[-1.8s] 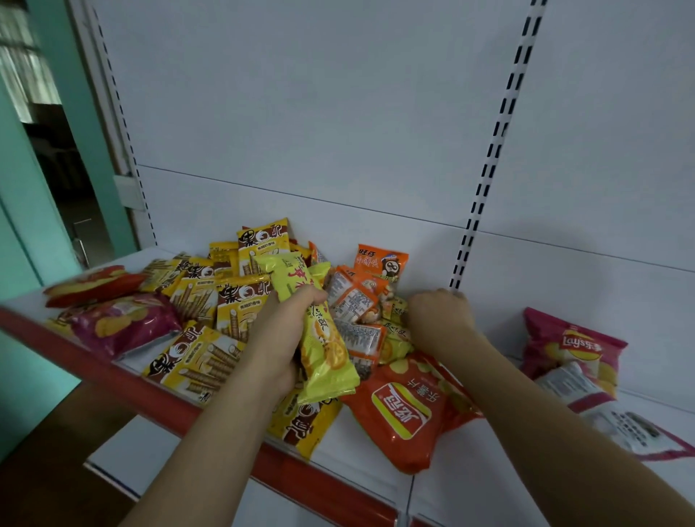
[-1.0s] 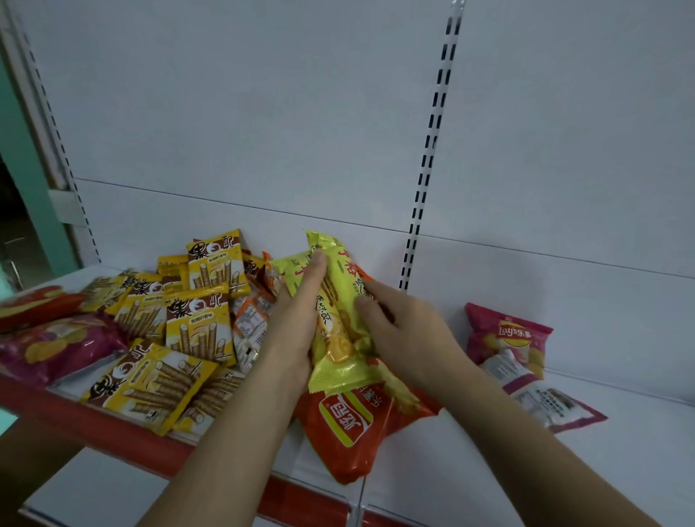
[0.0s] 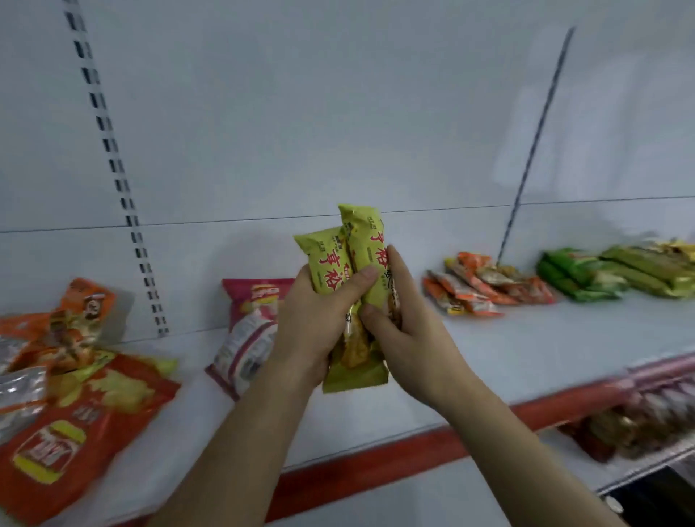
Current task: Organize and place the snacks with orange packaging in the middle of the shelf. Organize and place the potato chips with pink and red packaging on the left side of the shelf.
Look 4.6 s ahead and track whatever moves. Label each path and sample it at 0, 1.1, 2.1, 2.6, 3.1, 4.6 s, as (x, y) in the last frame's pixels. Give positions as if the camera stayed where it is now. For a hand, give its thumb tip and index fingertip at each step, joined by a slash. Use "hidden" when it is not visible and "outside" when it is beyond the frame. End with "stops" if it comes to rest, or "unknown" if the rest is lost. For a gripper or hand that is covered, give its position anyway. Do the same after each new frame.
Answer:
yellow-green snack bar pack: (339, 310) (671, 270) (629, 280) (633, 285) (630, 279) hidden
yellow-green snack bar pack: (371, 277) outside (664, 254) (657, 259) (659, 260) hidden
left hand: (377, 271)/(362, 262) outside/(663, 249) (628, 252)/(608, 235) (627, 258)/(611, 257) (637, 263)/(612, 264) (484, 339)/(416, 319)
right hand: (367, 303)/(385, 234) outside (671, 253)/(658, 243) (665, 251)/(649, 246) (664, 255)/(649, 237) (489, 339)/(461, 289)

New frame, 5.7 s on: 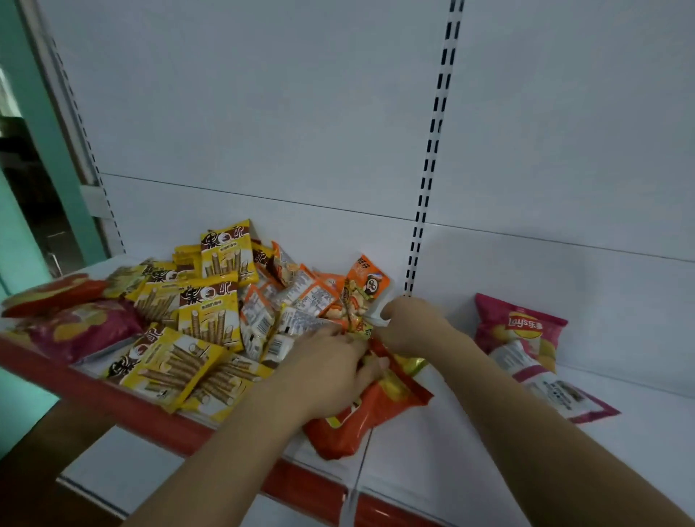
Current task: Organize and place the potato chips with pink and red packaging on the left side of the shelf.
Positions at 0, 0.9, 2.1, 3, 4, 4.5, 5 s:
yellow-green snack bar pack: hidden (373, 297) (315, 280) hidden hidden outside hidden
yellow-green snack bar pack: (410, 363) hidden (364, 249) hidden hidden hidden hidden
left hand: (386, 358)/(358, 361) (387, 262)/(387, 276) (358, 244)/(362, 259) unknown
right hand: (375, 327)/(386, 325) (396, 293)/(394, 291) (391, 287)/(397, 275) unknown

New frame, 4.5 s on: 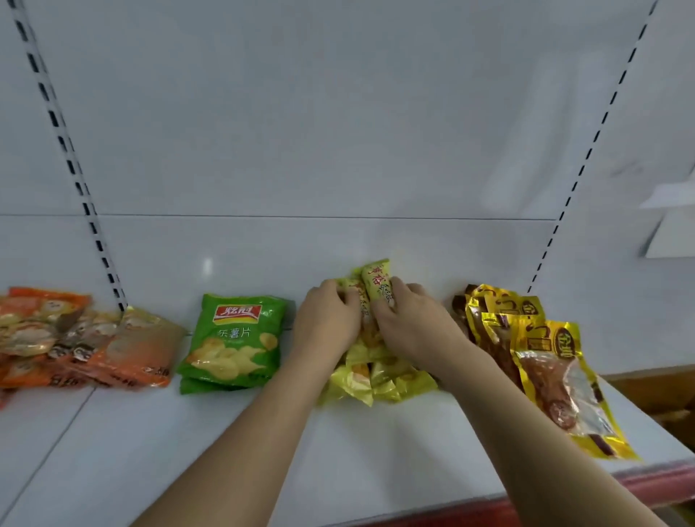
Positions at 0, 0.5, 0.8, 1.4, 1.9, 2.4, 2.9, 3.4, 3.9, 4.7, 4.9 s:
yellow-green snack bar pack: (356, 315) (321, 354) (321, 354) hidden hidden hidden hidden hidden hidden hidden hidden
yellow-green snack bar pack: (382, 299) (350, 334) (350, 334) hidden hidden hidden hidden hidden hidden hidden hidden
left hand: (351, 286)/(346, 300) (308, 290)/(286, 265) (93, 336)/(87, 300) outside unknown
right hand: (377, 301)/(386, 298) (330, 291)/(351, 250) (135, 337)/(180, 270) unknown

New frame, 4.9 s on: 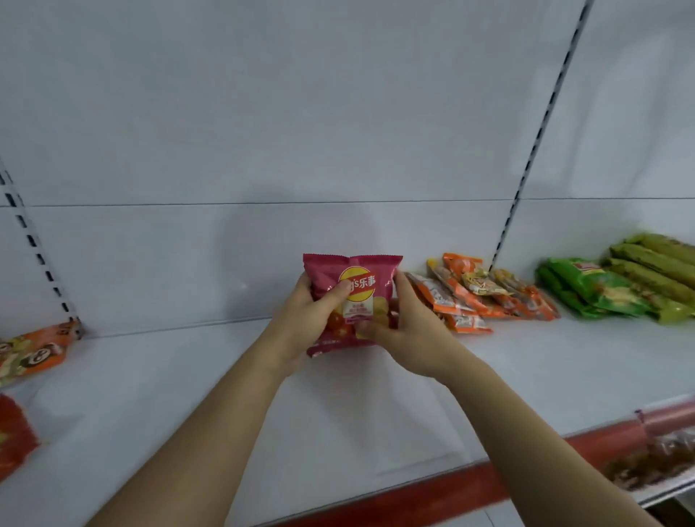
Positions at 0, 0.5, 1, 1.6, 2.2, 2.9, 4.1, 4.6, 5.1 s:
pink Lay's chip bag: (342, 315) (341, 290) stops
pink Lay's chip bag: (353, 299) (338, 318) (339, 321) (345, 322) stops
red chip bag: (11, 435) (11, 435) (11, 435) (11, 435) (11, 455) (15, 369) (226, 326) (224, 336) (258, 322)
left hand: (353, 283)/(343, 276) (334, 292)/(317, 299) (316, 288)/(274, 277) (98, 358)/(70, 314) outside outside (164, 341)/(148, 291) (161, 334)/(158, 304) outside
right hand: (358, 326)/(371, 276) (350, 319)/(359, 306) (354, 294)/(379, 252) (122, 378)/(165, 309) outside outside/(5, 347) (187, 342)/(212, 300) (183, 328)/(211, 304) outside

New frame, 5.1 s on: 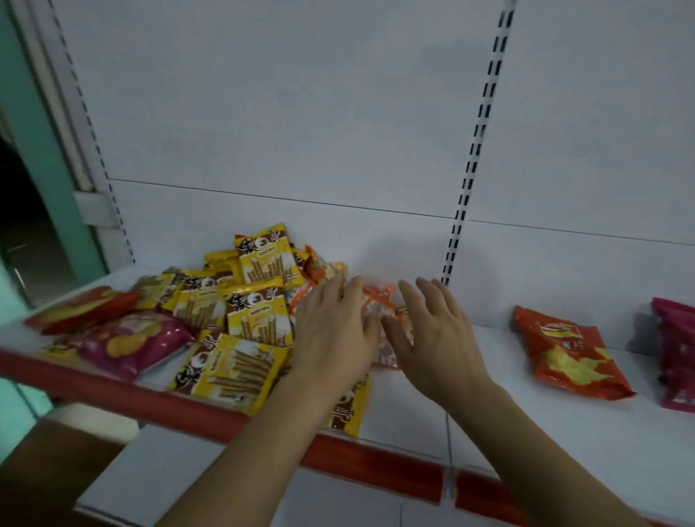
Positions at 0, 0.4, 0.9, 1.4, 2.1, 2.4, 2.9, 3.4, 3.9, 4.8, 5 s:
pink Lay's chip bag: (132, 341) (132, 341) (132, 341) (141, 322) (24, 274) (28, 296) (109, 260) (398, 321) (517, 318) outside outside
red chip bag: (82, 310) (82, 310) (82, 310) (82, 310) (82, 310) (102, 312) (152, 250) (456, 337) (612, 338) (578, 333) (578, 333)
left hand: (373, 307)/(356, 276) (215, 321)/(205, 290) (100, 299)/(102, 283) (117, 285)/(124, 288) outside/(3, 254) outside (75, 243)/(98, 249) (366, 293)/(385, 293) (501, 291)/(502, 297) (677, 292)/(663, 294) outside
right hand: (387, 314)/(401, 284) (221, 329)/(255, 295) (135, 308)/(168, 277) (121, 323)/(143, 276) (85, 287)/(129, 261) (81, 305)/(116, 294) (152, 266)/(167, 269) (434, 375)/(458, 310) (621, 349)/(645, 299) outside outside

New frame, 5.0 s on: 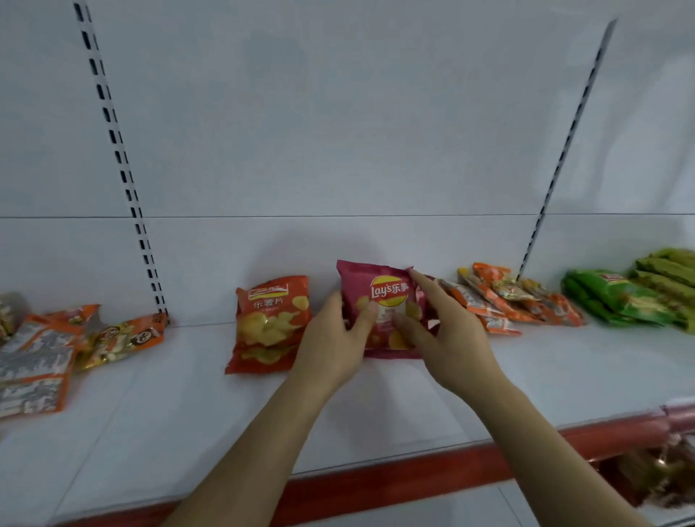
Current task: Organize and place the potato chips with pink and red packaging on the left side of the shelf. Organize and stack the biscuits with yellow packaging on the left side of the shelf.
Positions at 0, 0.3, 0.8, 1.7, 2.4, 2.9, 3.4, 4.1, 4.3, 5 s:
pink Lay's chip bag: (382, 308) (393, 330) (385, 336) (385, 336) (385, 336) (385, 336) (385, 336) hidden hidden hidden
small orange snack packet: (30, 397) (30, 397) (30, 397) (30, 397) (24, 332) outside outside outside outside outside
small orange snack packet: (125, 339) (125, 339) (125, 339) (125, 339) (111, 342) (102, 344) outside outside outside outside
small orange snack packet: (41, 350) (41, 350) (41, 350) (41, 350) hidden hidden hidden (48, 325) outside outside
left hand: (375, 297)/(365, 292) (384, 348)/(366, 336) (357, 329)/(332, 297) outside outside outside outside outside outside outside
right hand: (396, 312)/(413, 266) (408, 346)/(417, 297) (381, 322)/(396, 279) outside/(8, 348) outside/(27, 338) (103, 361)/(114, 318) outside (66, 323)/(62, 343) outside (64, 324)/(83, 326)

